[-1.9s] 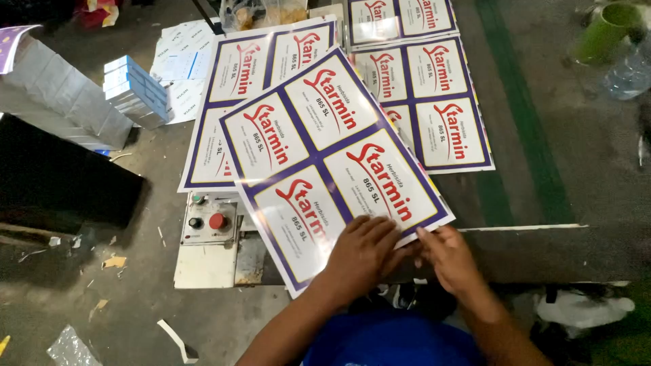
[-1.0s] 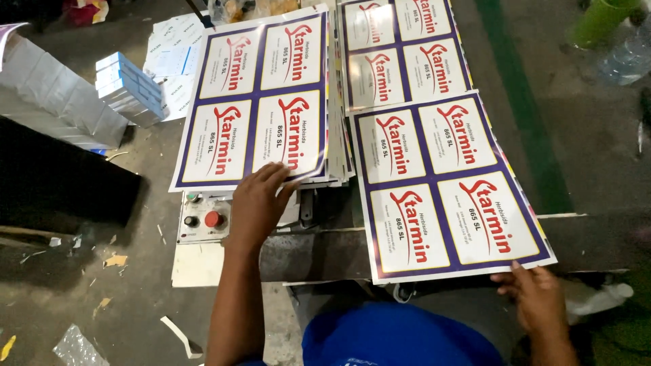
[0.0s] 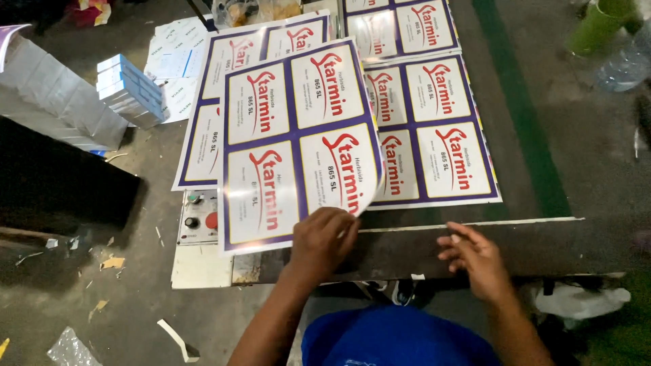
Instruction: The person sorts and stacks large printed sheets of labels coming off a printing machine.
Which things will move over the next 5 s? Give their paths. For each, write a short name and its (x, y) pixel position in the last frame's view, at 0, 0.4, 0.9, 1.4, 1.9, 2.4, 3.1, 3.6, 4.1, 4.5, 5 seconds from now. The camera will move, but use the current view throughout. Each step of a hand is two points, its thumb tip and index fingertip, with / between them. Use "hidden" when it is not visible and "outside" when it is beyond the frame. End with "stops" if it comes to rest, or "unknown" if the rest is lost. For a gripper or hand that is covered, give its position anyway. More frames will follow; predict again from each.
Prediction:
Starmin label sheet: (296, 136) (348, 151) (433, 171) (438, 186) (418, 153) (409, 66) stops
Starmin label sheet: (234, 61) (234, 61) (234, 61) (267, 102) (272, 112) (292, 128) (390, 160) (451, 191) (429, 180) (418, 145) outside
Starmin label sheet: hidden hidden hidden hidden hidden (266, 103) (266, 103) (266, 103) (266, 103) (265, 109) (308, 138)
left hand: (356, 223)/(351, 221) (418, 262)/(408, 244) (312, 195)/(298, 176) (291, 179)/(289, 176) (301, 193)/(297, 191) (340, 223)/(337, 216) (339, 212)/(335, 200) (306, 192)/(295, 177) (305, 190)/(286, 170) (289, 192)/(286, 184) (372, 227)/(370, 218)
right hand: (454, 240)/(449, 226) (427, 239)/(418, 234) (492, 250)/(488, 244) (526, 274)/(520, 270) (492, 234)/(486, 230) (465, 239)/(458, 230) (471, 242)/(466, 237) (532, 278)/(526, 272) (497, 261)/(493, 259) (485, 218)/(479, 215) (408, 238)/(398, 226)

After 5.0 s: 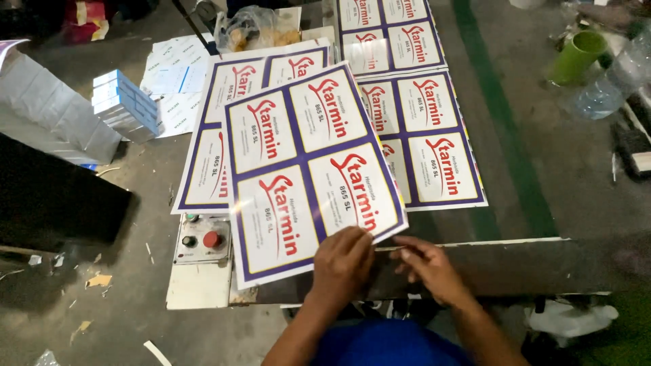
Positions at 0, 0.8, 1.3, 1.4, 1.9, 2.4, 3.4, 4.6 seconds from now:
Starmin label sheet: (305, 161) (388, 155) (421, 169) (422, 170) (409, 164) (384, 31) stops
Starmin label sheet: (234, 89) (234, 89) (268, 101) (273, 100) (269, 112) (281, 120) (401, 178) (406, 149)
Starmin label sheet: hidden hidden hidden hidden hidden (243, 75) (243, 75) (277, 137)
left hand: (371, 245)/(368, 236) (330, 212)/(311, 186) (299, 203)/(295, 197) (286, 193)/(284, 189) (297, 205)/(294, 203) (317, 220)/(314, 211) (302, 221)/(287, 194) (293, 218)/(290, 209)
right hand: (405, 254)/(395, 242) (462, 231)/(458, 229) (491, 240)/(488, 238) (492, 245)/(488, 241) (474, 241)/(471, 240) (457, 232)/(453, 223) (492, 244)/(490, 244) (468, 224)/(467, 221)

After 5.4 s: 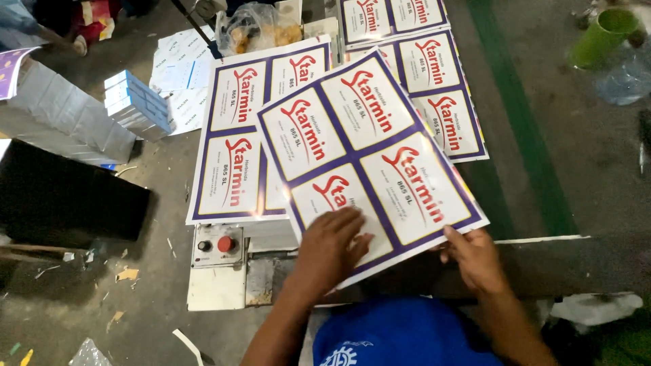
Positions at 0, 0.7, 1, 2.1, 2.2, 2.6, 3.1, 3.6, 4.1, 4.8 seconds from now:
Starmin label sheet: (355, 159) (446, 181) (432, 179) (417, 105) stops
Starmin label sheet: (249, 107) (264, 126) (263, 123) (322, 162) (324, 160) (332, 165) (319, 161) (147, 86) (229, 107) (287, 147)
Starmin label sheet: hidden hidden hidden hidden hidden hidden (384, 178) (452, 164) (420, 137) (389, 3)
left hand: (369, 238)/(362, 222) (292, 207)/(288, 198) (281, 199)/(278, 197) (406, 250)/(401, 237) (407, 252)/(403, 238) (398, 242)/(389, 242) (292, 204)/(287, 205) (40, 183)/(40, 185) (257, 204)/(254, 199) (367, 229)/(367, 219)
right hand: (446, 228)/(441, 222) (522, 261)/(519, 256) (510, 258)/(506, 254) (411, 245)/(401, 246) (413, 239)/(403, 240) (405, 239)/(395, 235) (429, 227)/(427, 224) (505, 235)/(502, 230) (472, 205)/(467, 199) (409, 231)/(400, 217)

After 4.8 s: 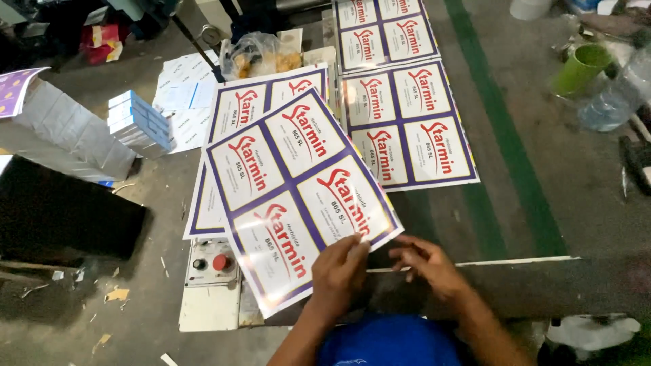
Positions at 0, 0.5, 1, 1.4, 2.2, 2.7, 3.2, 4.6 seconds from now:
Starmin label sheet: (291, 184) (372, 179) (426, 191) (416, 175) (386, 92) stops
Starmin label sheet: (249, 112) (249, 112) (249, 112) (265, 151) (311, 182) (360, 174) (426, 194) (368, 58)
Starmin label sheet: hidden hidden hidden hidden (256, 148) (256, 148) (256, 148) (323, 183)
left hand: (364, 254)/(364, 243) (372, 255)/(372, 238) (323, 232)/(308, 213) (315, 234)/(312, 226) (402, 264)/(395, 257) (360, 252)/(351, 230) (304, 234)/(298, 219) (415, 276)/(408, 258)
right hand: (405, 253)/(396, 240) (459, 244)/(455, 242) (503, 258)/(499, 256) (475, 237)/(470, 236) (410, 254)/(397, 248) (462, 241)/(458, 240) (528, 258)/(523, 258) (422, 252)/(412, 245)

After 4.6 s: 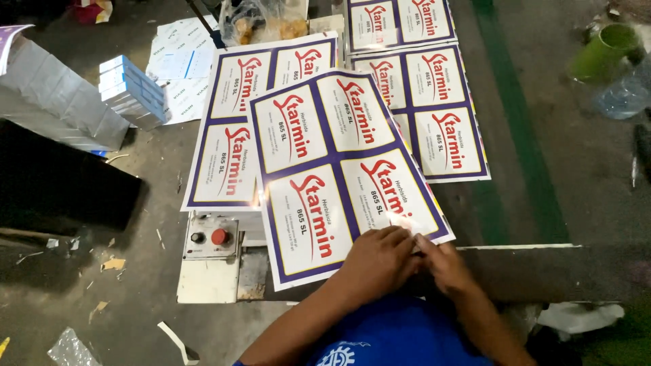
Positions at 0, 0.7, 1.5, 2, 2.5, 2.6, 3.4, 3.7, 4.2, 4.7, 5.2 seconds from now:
Starmin label sheet: (335, 160) (432, 182) (423, 164) (401, 40) stops
Starmin label sheet: (241, 107) (241, 107) (278, 120) (282, 144) (355, 146) (364, 149) (437, 180) (424, 176) (404, 56) stops
Starmin label sheet: hidden hidden hidden (263, 113) (263, 113) (263, 113) (263, 113) (264, 114) (263, 112) (324, 154) (388, 158)
left hand: (416, 262)/(411, 244) (307, 217)/(301, 190) (302, 200)/(299, 198) (338, 232)/(337, 226) (404, 260)/(399, 238) (390, 255)/(386, 232) (306, 210)/(301, 186) (298, 195)/(295, 190) (287, 196)/(285, 192) (404, 247)/(400, 237) (320, 208)/(314, 193)
right hand: (423, 239)/(414, 231) (510, 249)/(509, 247) (481, 236)/(478, 232) (464, 237)/(459, 227) (422, 236)/(415, 235) (431, 235)/(426, 231) (510, 259)/(507, 255) (488, 253)/(486, 249) (484, 232)/(483, 223) (417, 239)/(404, 239) (468, 236)/(464, 232)

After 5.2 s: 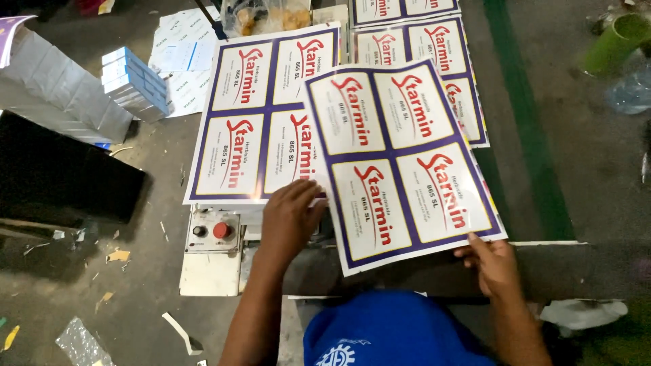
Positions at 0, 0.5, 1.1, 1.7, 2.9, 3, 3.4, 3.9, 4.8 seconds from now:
Starmin label sheet: (393, 156) (440, 176) (425, 159) (386, 33) stops
Starmin label sheet: (267, 110) (270, 110) (279, 114) (314, 144) (431, 188) (426, 186) (418, 166) (440, 72) (440, 72)
Starmin label sheet: hidden hidden hidden (232, 94) (232, 94) (239, 104) (247, 113) (248, 118) (390, 180)
left hand: (323, 204)/(318, 190) (303, 195)/(301, 187) (311, 194)/(308, 193) (386, 237)/(385, 230) (304, 190)/(299, 181) (298, 189)/(299, 183) (298, 179)/(289, 180) (307, 191)/(303, 187) (360, 245)/(361, 228)
right hand: (471, 236)/(467, 232) (508, 258)/(505, 256) (487, 235)/(484, 233) (428, 238)/(419, 226) (512, 261)/(510, 264) (509, 261)/(507, 266) (485, 229)/(485, 227) (475, 234)/(476, 222) (465, 261)/(460, 252)

